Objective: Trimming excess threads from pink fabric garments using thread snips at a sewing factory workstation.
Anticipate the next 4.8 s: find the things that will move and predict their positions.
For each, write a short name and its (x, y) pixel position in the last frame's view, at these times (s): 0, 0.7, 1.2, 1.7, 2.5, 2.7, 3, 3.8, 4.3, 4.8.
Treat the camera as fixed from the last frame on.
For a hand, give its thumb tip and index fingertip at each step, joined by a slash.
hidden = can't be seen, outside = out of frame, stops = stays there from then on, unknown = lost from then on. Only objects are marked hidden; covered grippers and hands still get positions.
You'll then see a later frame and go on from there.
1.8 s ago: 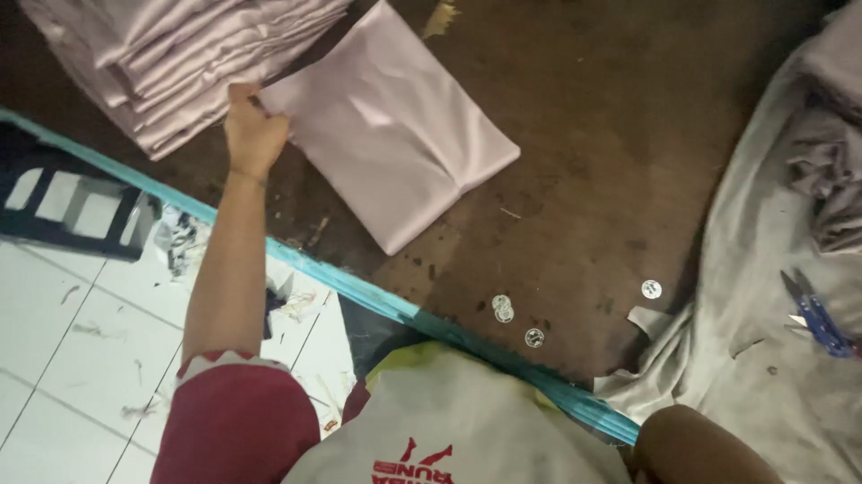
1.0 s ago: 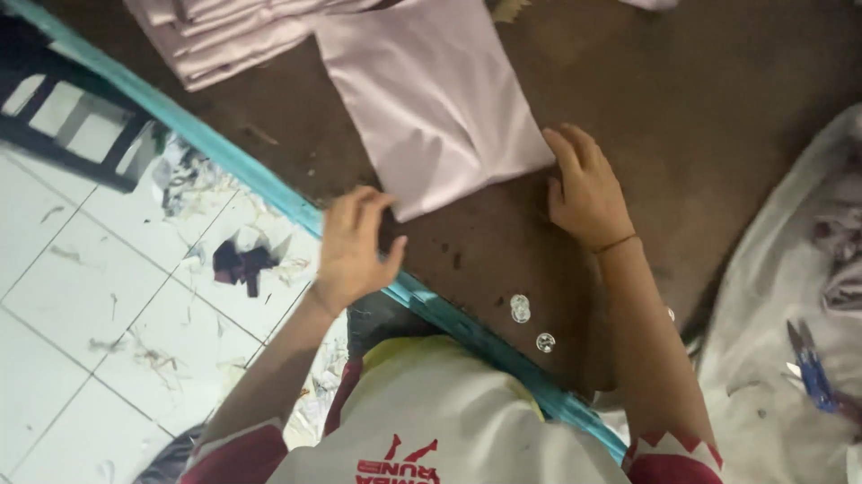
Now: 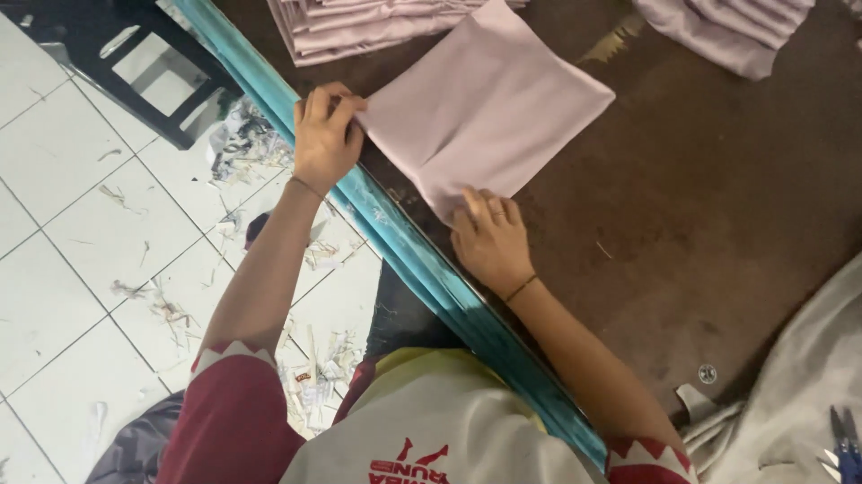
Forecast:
blue thread snips: (847, 448) (847, 448) (847, 448) (847, 448) outside outside outside outside stops
left hand: (350, 119)/(361, 108) (351, 124)/(358, 83) (330, 122)/(309, 85) (574, 219)/(580, 196) (628, 298)/(644, 278) (628, 298)/(645, 279) (625, 298)/(641, 279) (625, 301)/(640, 287) (624, 303)/(640, 292) (622, 297)/(641, 280)
right hand: (456, 221)/(459, 216) (456, 224)/(455, 201) (545, 304)/(576, 253) (767, 449)/(833, 458) (817, 450)/(841, 468) outside outside outside (828, 480)/(861, 475) outside

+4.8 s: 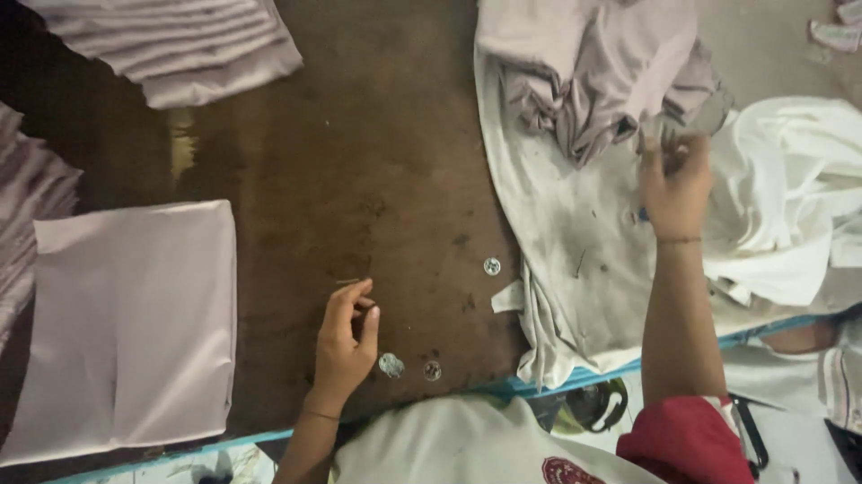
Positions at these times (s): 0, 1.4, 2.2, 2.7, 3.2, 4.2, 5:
red thread snips: (672, 151) (457, 357) (561, 321) (504, 323) (516, 232) hidden (580, 249)
pink satin long-sleeved garment: (626, 67) (496, 176) (438, 273) (398, 234) (392, 207) outside (453, 193)
left hand: (373, 310)/(370, 284) (378, 249)/(435, 243) (364, 213)/(358, 195) (408, 127)/(369, 66) (417, 356)/(412, 337) (297, 124)/(320, 79) (422, 306)/(439, 247)
right hand: (648, 149)/(673, 149) (435, 346)/(422, 335) (533, 330)/(536, 326) (482, 329)/(466, 273) (520, 230)/(501, 217) unknown

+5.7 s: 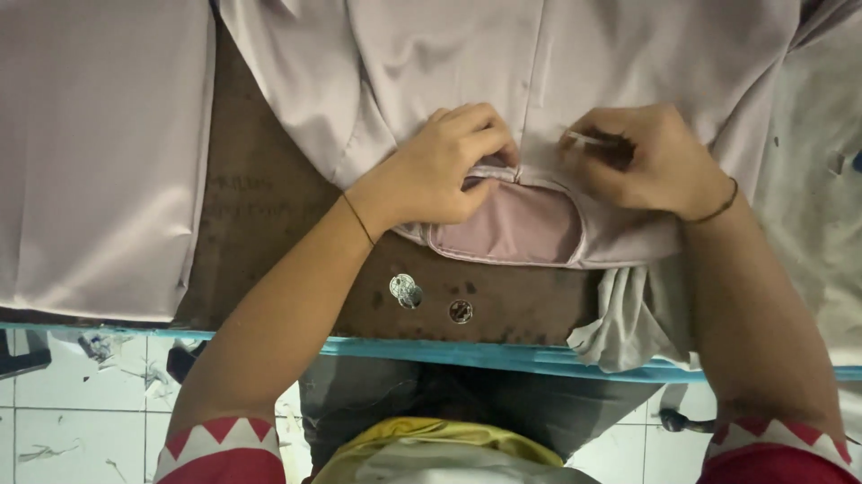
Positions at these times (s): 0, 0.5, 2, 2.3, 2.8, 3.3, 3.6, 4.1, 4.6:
red thread snips: (597, 142) (562, 165) (598, 175) (623, 160) (598, 169) (645, 172) (605, 174) (687, 118) (861, 18)
pink satin long-sleeved garment: (525, 87) (526, 75) (544, 67) (548, 70) (551, 66) (557, 72) (556, 72) (552, 61) (553, 51)
left hand: (488, 179)/(509, 167) (508, 187)/(506, 166) (530, 160)/(521, 193) (525, 152)/(518, 209) (537, 172)/(521, 214) (530, 161)/(516, 203) (531, 158)/(526, 208) (505, 136)/(504, 175) (506, 139)/(500, 168)
right hand: (575, 155)/(567, 150) (558, 189)/(554, 161) (558, 175)/(554, 171) (571, 162)/(579, 142) (567, 156)/(562, 155) (587, 148)/(588, 147) (545, 176)/(558, 156) (641, 124)/(628, 113) (847, 16)/outside

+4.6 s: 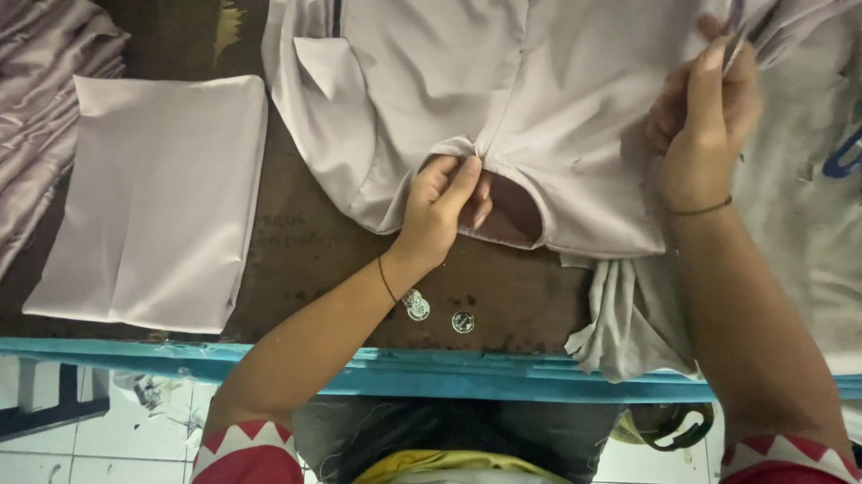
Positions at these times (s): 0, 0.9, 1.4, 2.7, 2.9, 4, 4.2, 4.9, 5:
red thread snips: (734, 47) (553, 182) (574, 132) (535, 182) (537, 182) (535, 182) (537, 183) (587, 177) (574, 181)
left hand: (478, 161)/(478, 186) (503, 170)/(497, 201) (484, 159)/(486, 183) (504, 183)/(493, 167) (503, 183)/(492, 168) (503, 187)/(489, 162) (504, 189)/(490, 164) (509, 195)/(494, 172) (515, 197)/(503, 175)
right hand: (717, 47)/(695, 36) (521, 171)/(518, 168) (573, 140)/(544, 129) (526, 180)/(530, 170) (527, 181)/(530, 170) (521, 182)/(528, 171) (522, 180)/(530, 171) (524, 199)/(541, 156) (519, 193)/(532, 163)

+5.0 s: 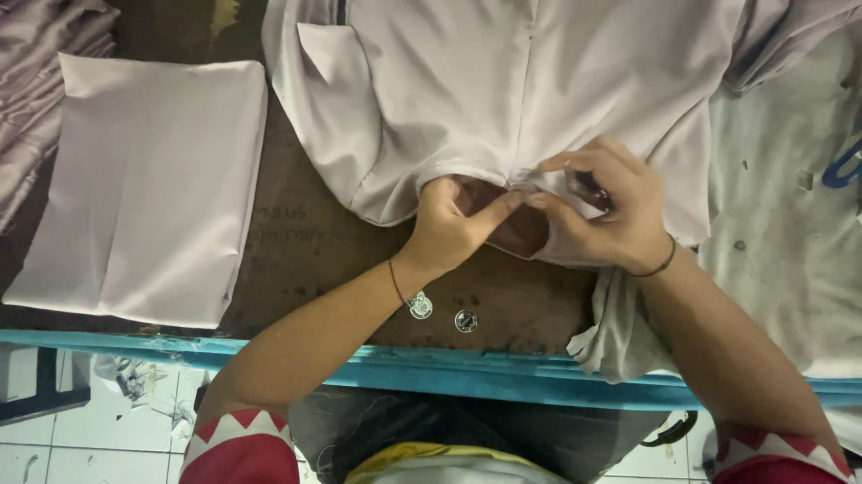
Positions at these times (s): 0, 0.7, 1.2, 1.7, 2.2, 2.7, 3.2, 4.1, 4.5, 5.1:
red thread snips: (587, 184) (595, 170) (566, 179) (562, 181) (563, 183) (566, 183) (563, 185) (582, 172) (588, 177) (585, 148)
pink satin long-sleeved garment: (509, 102) (511, 95) (513, 92) (513, 94) (517, 95) (509, 96) (510, 98) (510, 102) (511, 101) (523, 82)
left hand: (525, 198)/(513, 175) (510, 175)/(504, 164) (505, 177)/(507, 163) (510, 184)/(508, 172) (510, 188)/(510, 178) (519, 183)/(518, 181) (520, 188)/(521, 188) (515, 192)/(520, 176) (514, 199)/(520, 188) (523, 156)/(529, 166)
right hand: (530, 194)/(544, 164) (576, 174)/(552, 139) (545, 184)/(552, 163) (546, 185)/(553, 169) (547, 184)/(553, 170) (547, 183)/(550, 164) (540, 183)/(546, 171) (534, 197)/(560, 150) (558, 180)/(561, 164) (552, 159)/(553, 175)

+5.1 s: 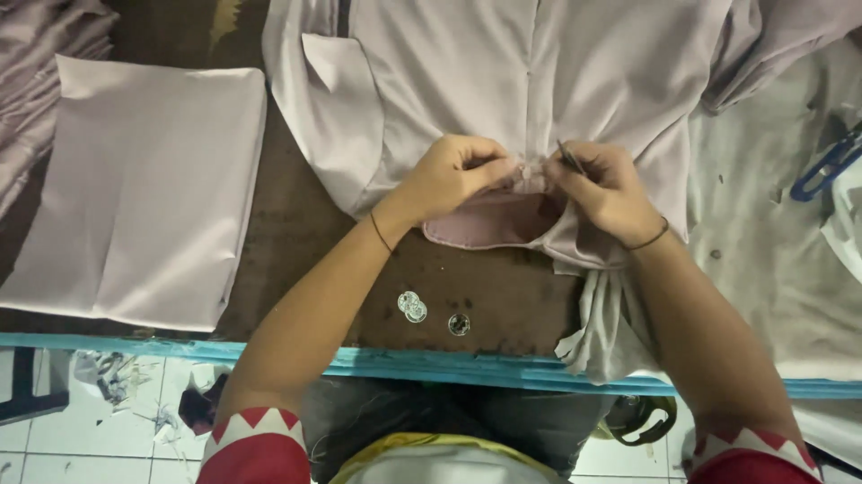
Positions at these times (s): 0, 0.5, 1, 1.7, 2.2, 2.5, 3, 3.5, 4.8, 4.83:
red thread snips: (572, 160) (579, 167) (546, 180) (546, 172) (528, 172) (548, 172) (543, 172) (541, 175) (565, 162) (565, 160)
pink satin long-sleeved garment: (515, 97) (504, 108) (501, 114) (495, 115) stops
left hand: (514, 167)/(519, 176) (501, 163)/(509, 173) (507, 170)/(516, 172) (492, 156)/(501, 157) (494, 162)/(505, 166) (495, 164)/(507, 167) (499, 169)/(506, 170) (499, 167)/(508, 168) (508, 186)/(518, 164) (511, 188)/(521, 168)
right hand: (541, 169)/(542, 184) (544, 161)/(547, 145) (536, 176)/(529, 167) (525, 173)/(539, 153) (521, 174)/(531, 161) (524, 170)/(536, 156) (528, 170)/(538, 159) (527, 171)/(536, 162) (530, 165)/(533, 173) (530, 165)/(532, 173)

